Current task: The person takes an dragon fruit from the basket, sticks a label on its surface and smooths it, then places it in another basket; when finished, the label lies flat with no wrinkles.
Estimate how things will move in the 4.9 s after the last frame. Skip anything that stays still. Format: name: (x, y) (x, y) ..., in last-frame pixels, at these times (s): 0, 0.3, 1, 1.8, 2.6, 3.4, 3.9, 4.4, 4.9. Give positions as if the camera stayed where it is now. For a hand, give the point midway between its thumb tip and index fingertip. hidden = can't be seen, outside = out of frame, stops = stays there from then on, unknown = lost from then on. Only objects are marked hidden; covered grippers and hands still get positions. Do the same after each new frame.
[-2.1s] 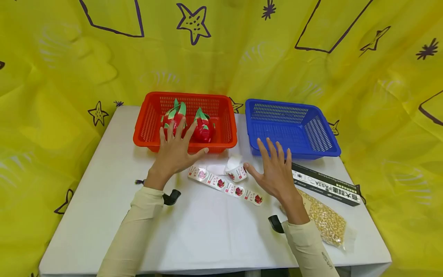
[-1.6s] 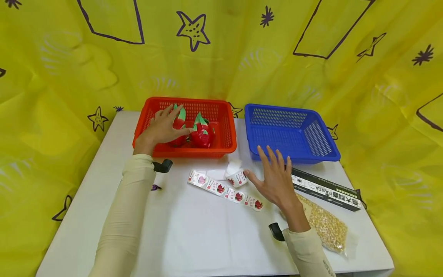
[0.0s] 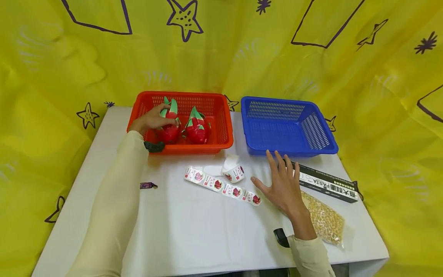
red dragon fruit with green leaves: (168, 125) (168, 113) (200, 168) (209, 184) stops
white dragon fruit label sticker: (253, 199) (253, 199) (253, 199) (253, 199) (247, 193) (231, 195) (211, 193) (210, 193) (209, 189)
left hand: (177, 113) (177, 102) (210, 161) (216, 177) (212, 172) (209, 166) (212, 169) (212, 175) (212, 179)
right hand: (263, 165) (258, 170) (248, 186) (251, 193) (249, 193) (235, 187) (214, 182) (217, 174) (215, 184)

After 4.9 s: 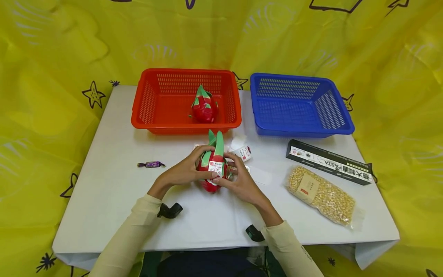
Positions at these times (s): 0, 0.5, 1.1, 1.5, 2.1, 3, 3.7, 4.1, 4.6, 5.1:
red dragon fruit with green leaves: (214, 168) (214, 169) (213, 169) (215, 171) (238, 163) (296, 114) (278, 106) (275, 107) (274, 108) (271, 111)
white dragon fruit label sticker: (215, 171) (215, 174) (213, 174) (216, 173) (240, 164) (303, 114) (275, 103) (271, 104) (269, 106) (265, 109)
left hand: (219, 162) (218, 159) (217, 156) (218, 155) (242, 147) (263, 125) (263, 124) (261, 115) stops
right hand: (222, 166) (223, 159) (221, 164) (223, 164) (238, 158) (302, 105) (277, 100) (274, 102) (272, 105) (270, 107)

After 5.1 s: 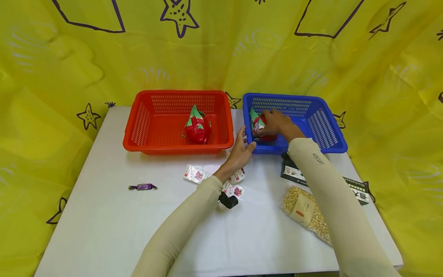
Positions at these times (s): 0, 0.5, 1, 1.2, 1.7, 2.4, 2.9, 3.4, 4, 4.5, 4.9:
left hand: (253, 133) (253, 133) (253, 134) (254, 137) (239, 148) (198, 142) (194, 129) (204, 112) (202, 122) stops
right hand: (263, 124) (265, 123) (266, 121) (269, 119) (263, 122) (238, 150) (234, 135) stops

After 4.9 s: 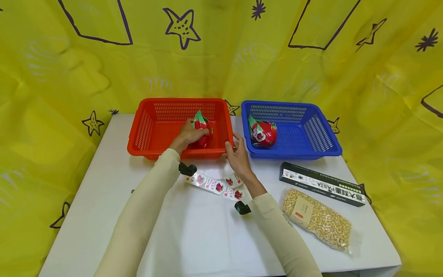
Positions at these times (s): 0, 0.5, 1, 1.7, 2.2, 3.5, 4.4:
red dragon fruit with green leaves: (201, 132) (202, 123) (199, 154) (198, 186) stops
white dragon fruit label sticker: (235, 194) (235, 194) (235, 194) (235, 194) (235, 194) hidden (205, 191)
left hand: (204, 126) (204, 116) (198, 149) (201, 184) (199, 182) (201, 180) (199, 175)
right hand: (233, 137) (233, 137) (233, 135) (233, 137) (232, 176) (232, 190) (213, 183)

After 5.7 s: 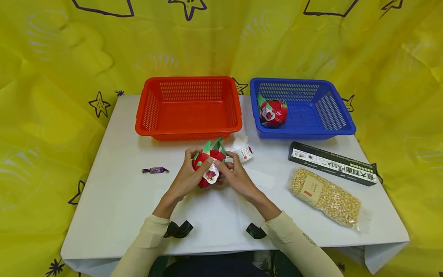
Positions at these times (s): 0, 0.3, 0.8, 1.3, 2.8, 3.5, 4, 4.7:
red dragon fruit with green leaves: (209, 165) (209, 164) (211, 164) (229, 169) (307, 109) (306, 115) (303, 116) (302, 115)
white dragon fruit label sticker: (211, 172) (212, 166) (210, 168) (233, 171) (310, 114) (308, 118) (302, 118) (300, 117)
left hand: (211, 156) (210, 159) (209, 154) (221, 158) (266, 136) stops
right hand: (223, 157) (222, 158) (220, 161) (235, 159) (307, 100) (304, 105) stops

